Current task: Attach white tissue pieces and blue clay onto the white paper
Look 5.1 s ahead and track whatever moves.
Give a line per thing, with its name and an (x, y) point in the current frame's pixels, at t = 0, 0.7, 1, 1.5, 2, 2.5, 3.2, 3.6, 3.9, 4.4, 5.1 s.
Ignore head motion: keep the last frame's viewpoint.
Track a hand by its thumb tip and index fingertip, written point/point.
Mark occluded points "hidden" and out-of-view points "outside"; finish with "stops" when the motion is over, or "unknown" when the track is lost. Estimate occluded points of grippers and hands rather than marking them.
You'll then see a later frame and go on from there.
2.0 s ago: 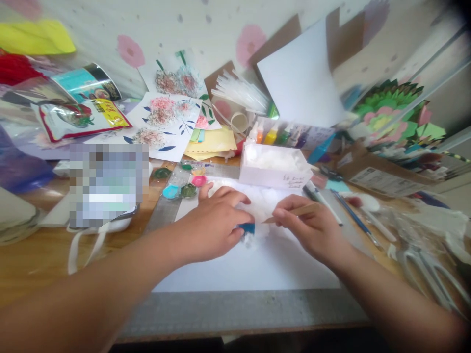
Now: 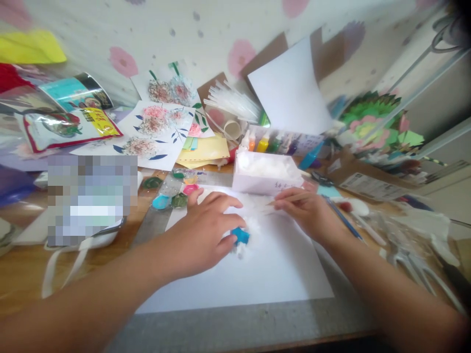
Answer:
thin wooden stick: (286, 200) (285, 200) (283, 206) (278, 210) (278, 208) (278, 206) (276, 239) (280, 218) (285, 218) (278, 220) (266, 224)
small white tissue piece: hidden hidden hidden hidden hidden (261, 211) (251, 234) (255, 230) (257, 226) (253, 235) (251, 236)
left hand: (230, 235)/(245, 235) (228, 235)/(244, 237) (227, 235)/(245, 238) (229, 236)/(246, 237) (229, 236)/(245, 237) (229, 237)/(246, 238) (230, 238)/(243, 241) (230, 239)/(245, 243) (232, 243)/(246, 247) (231, 242)/(243, 247) (230, 241)/(243, 245)
right hand: (276, 201)/(275, 209) (274, 200)/(271, 204) (270, 207)/(269, 213) (266, 209)/(263, 216) (264, 206)/(262, 212) (266, 203)/(262, 211) (260, 246)/(252, 244) (267, 217)/(263, 226) (267, 222)/(274, 229) (261, 223)/(265, 228) (253, 228)/(256, 234)

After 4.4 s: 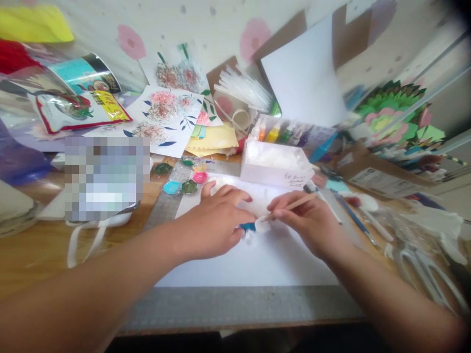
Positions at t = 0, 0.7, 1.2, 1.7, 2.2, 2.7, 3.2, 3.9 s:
thin wooden stick: (288, 208) (275, 213) (278, 211) (285, 209) (293, 197) (293, 194) (300, 196) (289, 203)
left hand: (240, 228)/(251, 233) (239, 226)/(251, 231) (239, 225)/(252, 228) (242, 233)/(259, 233) (242, 231)/(253, 232) (243, 233)/(260, 228) (245, 245)/(265, 229) (240, 268)/(264, 235)
right hand: (272, 210)/(275, 215) (262, 216)/(265, 221) (262, 213)/(267, 218) (272, 212)/(275, 217) (281, 197)/(282, 202) (281, 193)/(286, 199) (280, 196)/(280, 205) (273, 206)/(279, 214)

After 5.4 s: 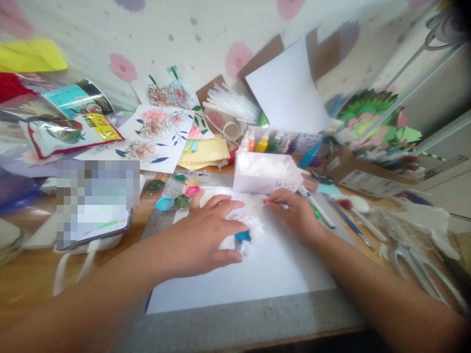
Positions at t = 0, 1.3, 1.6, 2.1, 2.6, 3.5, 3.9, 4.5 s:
thin wooden stick: (280, 205) (260, 217) (258, 218) (250, 216) (257, 213) (267, 206) (262, 207) (268, 196)
left hand: (239, 259)/(249, 235) (233, 250)/(240, 245) (234, 250)/(241, 244) (234, 250)/(244, 242) (235, 255)/(250, 237) (237, 253)/(244, 231) (238, 250)/(240, 232) (239, 255)/(247, 232)
right hand: (267, 204)/(267, 207) (251, 220)/(253, 224) (248, 221)/(253, 225) (242, 219)/(246, 226) (251, 208)/(261, 217) (262, 199)/(273, 211) (255, 201)/(266, 211) (261, 191)/(265, 195)

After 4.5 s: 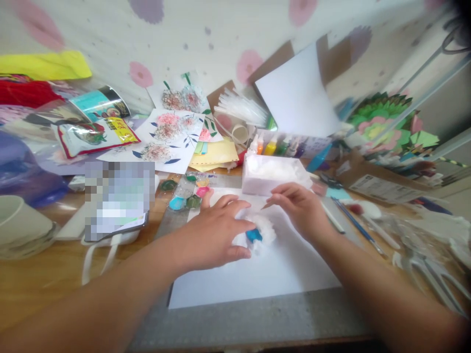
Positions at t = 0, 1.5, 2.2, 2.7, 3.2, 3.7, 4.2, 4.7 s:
thin wooden stick: (278, 198) (274, 216) (267, 216) (279, 208) (266, 217) (277, 211) (271, 214) (388, 267)
left hand: (248, 255)/(256, 233) (250, 253)/(251, 239) (250, 254)/(249, 238) (249, 256)/(249, 240) (249, 256)/(252, 234) (249, 255)/(254, 234) (252, 254)/(256, 239) (248, 223)/(252, 215)
right hand: (271, 192)/(274, 197) (268, 224)/(270, 229) (259, 219)/(263, 225) (270, 207)/(270, 218) (259, 218)/(263, 228) (267, 209)/(268, 221) (266, 206)/(267, 218) (372, 257)/(355, 266)

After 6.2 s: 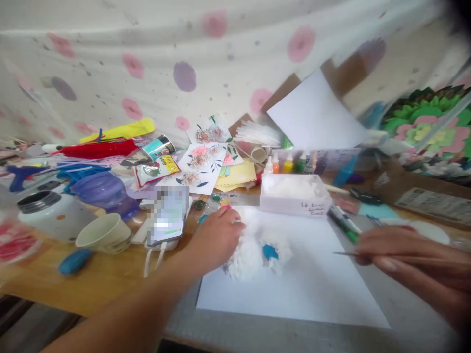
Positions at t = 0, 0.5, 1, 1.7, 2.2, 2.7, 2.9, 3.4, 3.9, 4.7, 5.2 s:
thin wooden stick: (390, 258) (263, 214) (262, 212) (262, 215) (263, 211) (268, 212) (266, 214) (281, 208) hidden hidden outside
left hand: (236, 232)/(246, 231) (239, 234)/(242, 229) (239, 236)/(244, 229) (239, 230)/(245, 231) (241, 232)/(243, 235) (242, 236)/(247, 232) (239, 230)/(242, 233) (239, 232)/(243, 221) (245, 246)/(245, 227) unknown
right hand: (352, 246)/(341, 248) (255, 216)/(256, 216) (256, 214)/(254, 214) (257, 217)/(254, 216) (258, 215)/(252, 214) (262, 214)/(257, 213) (258, 215)/(255, 216) (276, 205)/(274, 209) unknown

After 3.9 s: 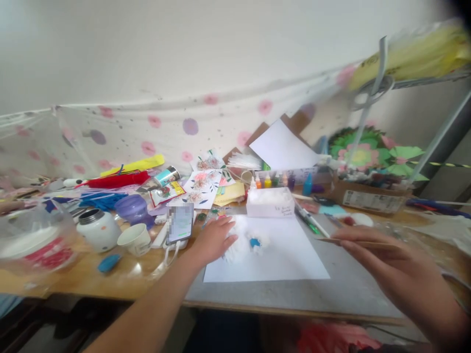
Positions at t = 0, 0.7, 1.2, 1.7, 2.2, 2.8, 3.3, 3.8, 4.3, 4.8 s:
thin wooden stick: (357, 242) (359, 254) (367, 252) (369, 254) (376, 253) (334, 249) (275, 234) (277, 231) (271, 237) (272, 238)
white tissue wad: hidden hidden (267, 198) (271, 189) (279, 223) (264, 225) hidden hidden hidden hidden
right hand: (344, 245)/(335, 242) (345, 253)/(333, 250) (352, 255)/(341, 244) (353, 256)/(342, 248) (356, 253)/(346, 248) (325, 248)/(319, 248) (268, 235)/(265, 236) (271, 233)/(270, 234) (268, 240)/(260, 238) (269, 240)/(262, 239)

